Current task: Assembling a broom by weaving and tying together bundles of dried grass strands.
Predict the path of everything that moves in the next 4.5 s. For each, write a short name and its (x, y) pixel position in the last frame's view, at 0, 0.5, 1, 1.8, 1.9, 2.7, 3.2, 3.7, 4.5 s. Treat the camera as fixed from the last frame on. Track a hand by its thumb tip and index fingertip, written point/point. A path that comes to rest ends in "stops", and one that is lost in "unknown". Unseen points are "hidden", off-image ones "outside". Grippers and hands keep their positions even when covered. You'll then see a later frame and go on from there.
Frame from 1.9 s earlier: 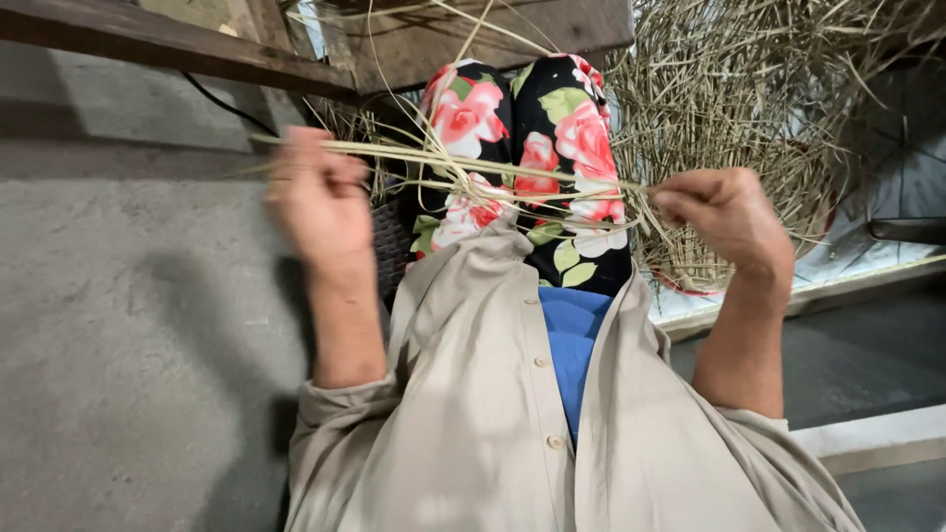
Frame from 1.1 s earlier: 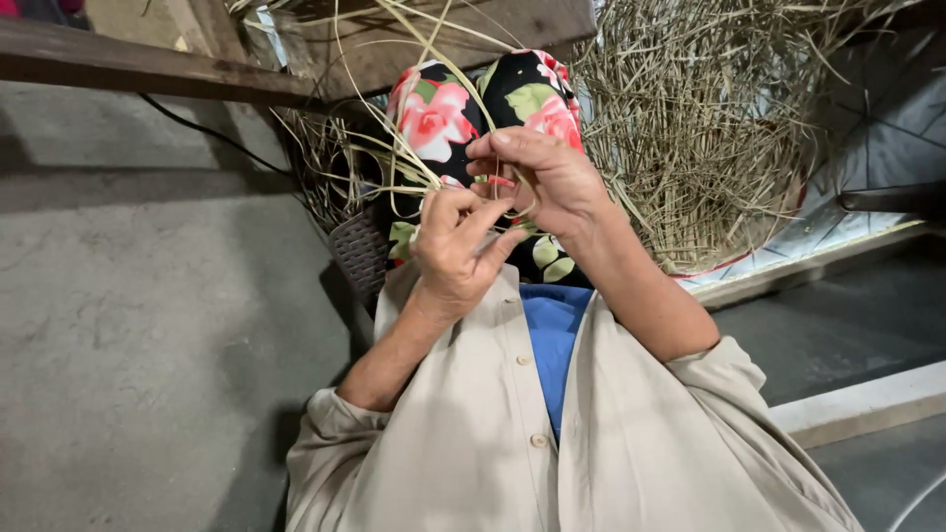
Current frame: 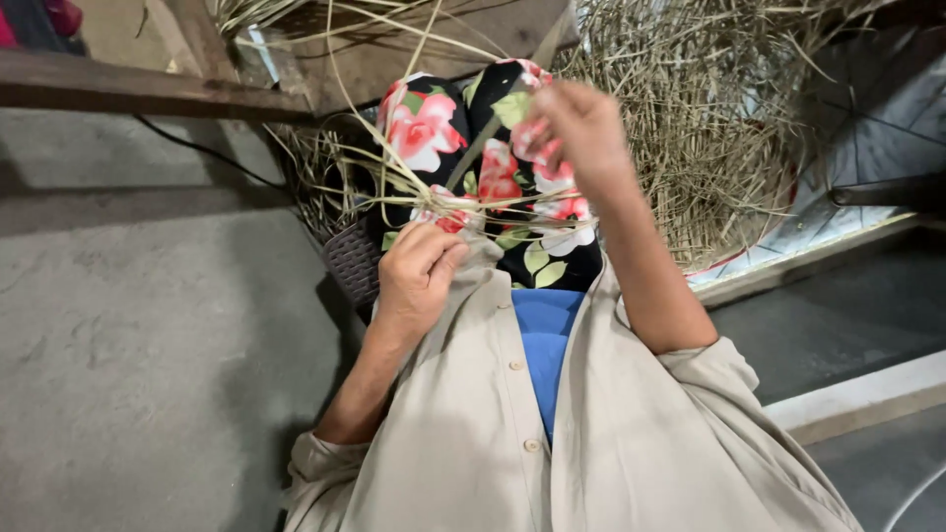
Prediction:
single dried grass strand: (480, 145) (463, 218) (473, 204) (473, 201) (451, 202) (502, 131) (488, 134) (492, 143) (498, 148)
left hand: (463, 242)/(461, 249) (462, 228)/(463, 231) (458, 234)/(458, 243) (400, 208)/(401, 201) (429, 204)/(431, 199) (344, 202)/(345, 192) (432, 202)/(428, 202) (421, 198)/(421, 198) (423, 210)/(423, 201)
right hand: (541, 111)/(521, 113) (461, 233)/(446, 217) (487, 174)/(490, 175) (526, 141)/(521, 147) (471, 209)/(468, 202) (463, 184)/(464, 177) (441, 191)/(443, 186) (442, 213)/(446, 207) (440, 227)/(436, 223)

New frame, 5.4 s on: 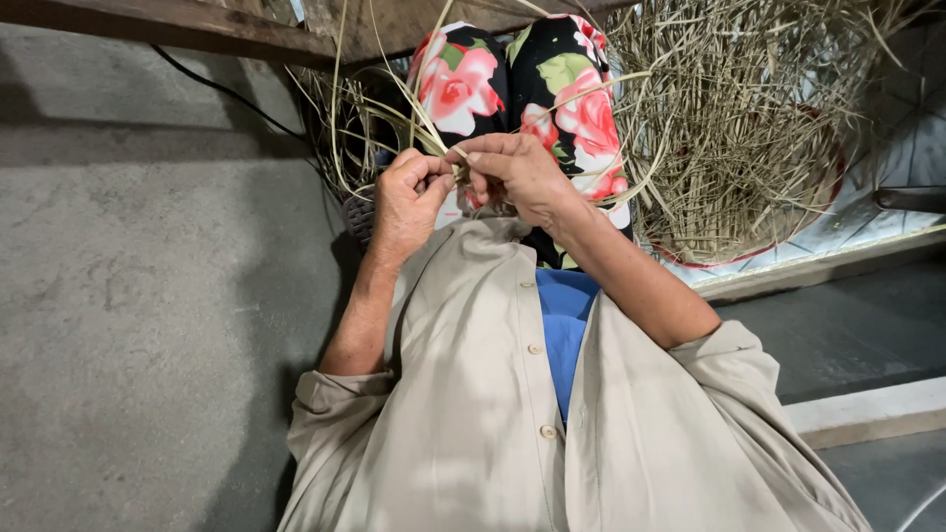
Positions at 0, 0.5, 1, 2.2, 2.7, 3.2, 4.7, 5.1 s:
left hand: (451, 179)/(452, 172) (453, 181)/(452, 176) (448, 184)/(447, 178) (450, 178)/(450, 174) (453, 181)/(449, 184) (453, 183)/(451, 183) (404, 80)/(406, 87) (406, 130)/(407, 143)
right hand: (467, 160)/(452, 152) (462, 170)/(456, 151) (452, 176)/(452, 157) (465, 200)/(463, 204) (465, 174)/(448, 163) (473, 191)/(467, 172) (474, 195)/(462, 186) (470, 197)/(465, 188)

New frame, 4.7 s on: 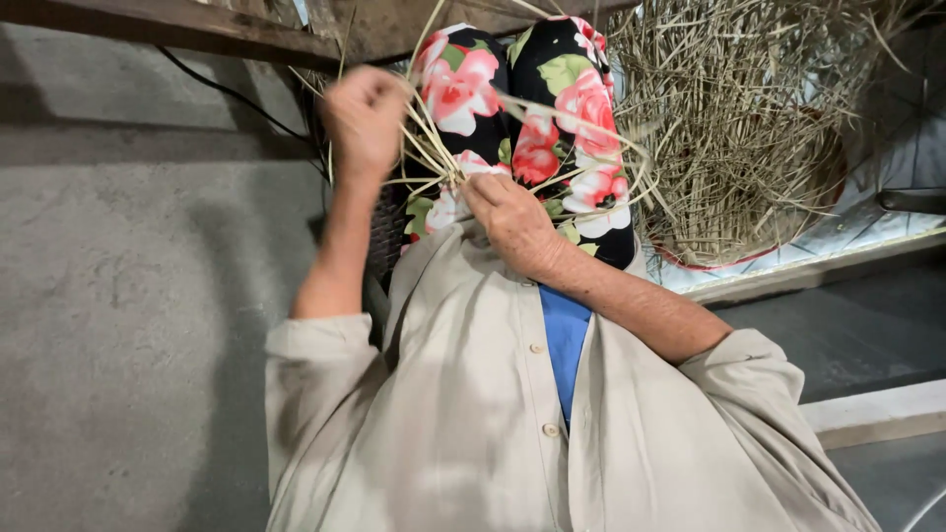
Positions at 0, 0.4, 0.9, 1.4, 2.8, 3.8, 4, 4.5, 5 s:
woven bundle of dried grass strands: (457, 176) (455, 175) (449, 172) (436, 176) stops
left hand: (405, 83)/(407, 90) (407, 133)/(408, 145) (443, 173)/(439, 179) (422, 177)/(431, 175) (431, 186)/(428, 192) (423, 190)/(420, 186) (429, 193)/(418, 196) (433, 193)/(431, 183) (424, 175)/(422, 172)
right hand: (475, 197)/(462, 188) (470, 198)/(465, 190) (453, 171)/(448, 152) (435, 172)/(435, 160) stops

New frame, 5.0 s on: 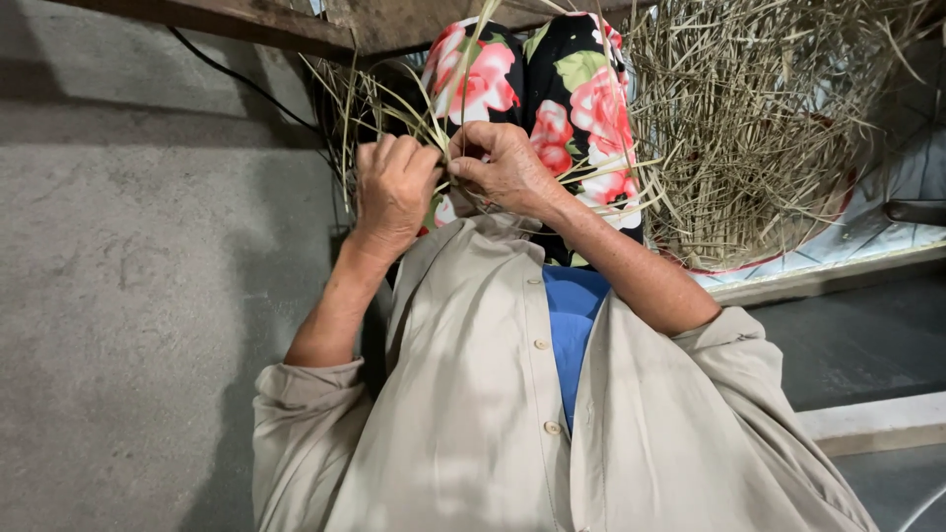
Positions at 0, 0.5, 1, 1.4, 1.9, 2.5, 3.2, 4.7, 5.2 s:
left hand: (437, 169)/(435, 165) (446, 183)/(442, 191) (439, 174)/(442, 177) (453, 186)/(449, 175) (439, 174)/(435, 173) (441, 179)/(441, 172) (437, 169)/(442, 166) (459, 169)/(445, 179) (459, 161)/(446, 177)
right hand: (447, 169)/(448, 159) (445, 176)/(447, 166) (444, 168)/(446, 158) (444, 162)/(448, 154) (439, 155)/(454, 117) (437, 174)/(433, 163) (455, 196)/(454, 190) (569, 166)/(576, 154) (530, 208)/(541, 167)

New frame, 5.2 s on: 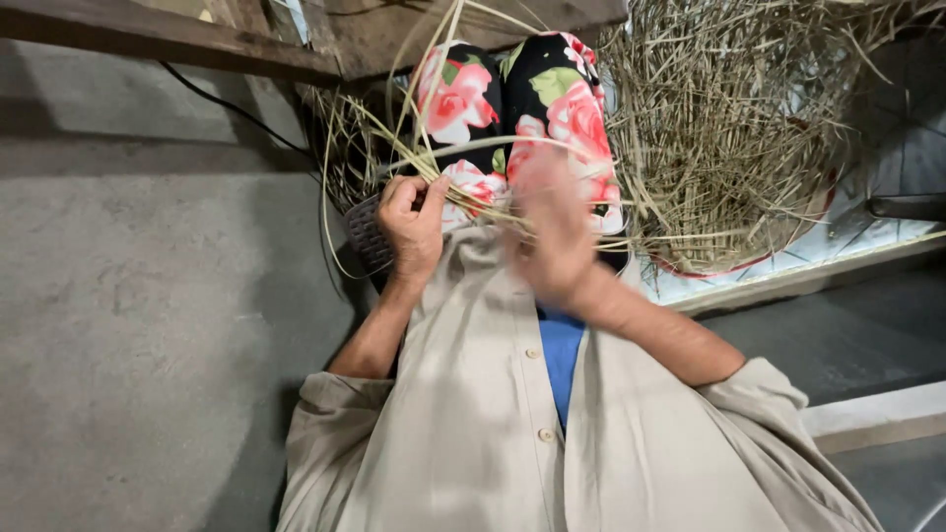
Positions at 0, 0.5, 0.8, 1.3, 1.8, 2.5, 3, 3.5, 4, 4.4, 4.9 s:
woven bundle of dried grass strands: (443, 183) (447, 189) (447, 191) (450, 189) (447, 186) (451, 197) (460, 199) (452, 173) (448, 169) (445, 159) (444, 167)
left hand: (443, 176)/(431, 192) (427, 163)/(420, 171) (317, 92)/(316, 95) (447, 180)/(423, 186) (445, 174)/(429, 189) (445, 191)/(451, 205) outside (397, 134)/(394, 141) (454, 161)/(428, 164) (451, 157)/(428, 173) (447, 160)/(426, 172)
right hand: (510, 217)/(517, 178) (459, 212)/(451, 205) (459, 206)/(452, 203) (456, 208)/(453, 198) (473, 191)/(491, 169) (451, 218)/(447, 201) (483, 215)/(492, 232) (455, 184)/(458, 196) (483, 98)/(480, 85) outside outside

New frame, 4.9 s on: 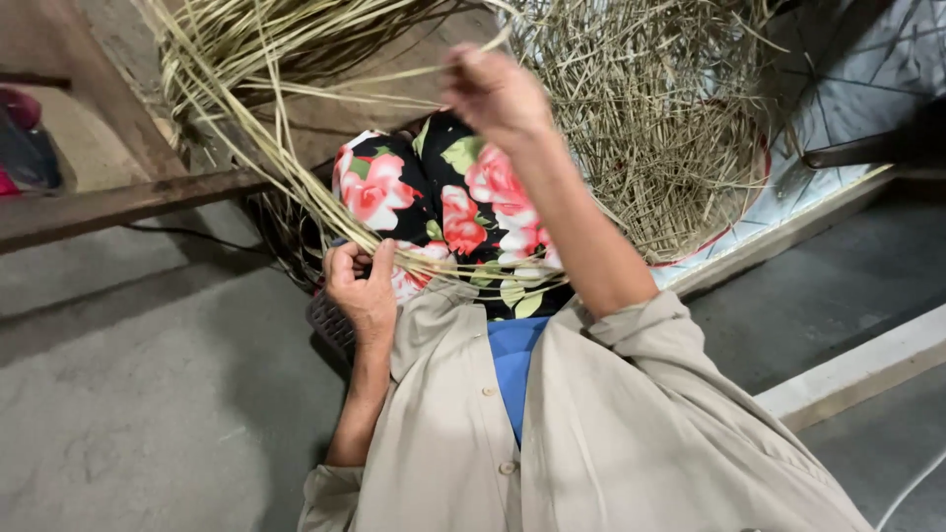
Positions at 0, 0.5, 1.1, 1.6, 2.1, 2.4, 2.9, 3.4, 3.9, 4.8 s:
woven bundle of dried grass strands: (383, 251) (379, 271) stops
single dried grass strand: (406, 74) (446, 119) (399, 231) (413, 255) (423, 265) (416, 274) (422, 227) (383, 279) (356, 259) (414, 238)
left hand: (385, 242)/(368, 259) (400, 266)/(381, 262) (320, 260)/(320, 270) (412, 263)/(401, 248) (422, 280)/(421, 274) (380, 276)/(382, 280) (266, 281)/(215, 273) (378, 283)/(377, 281) (241, 343)/(236, 373) (372, 273)/(398, 259)
right hand: (460, 57)/(463, 63) (560, 83)/(532, 85) (462, 212)/(455, 204) (410, 268)/(402, 263) (434, 275)/(437, 275) (450, 283)/(444, 286) (470, 254)/(466, 249) (388, 290)/(376, 295) (485, 162)/(474, 172) (392, 310)/(399, 313)

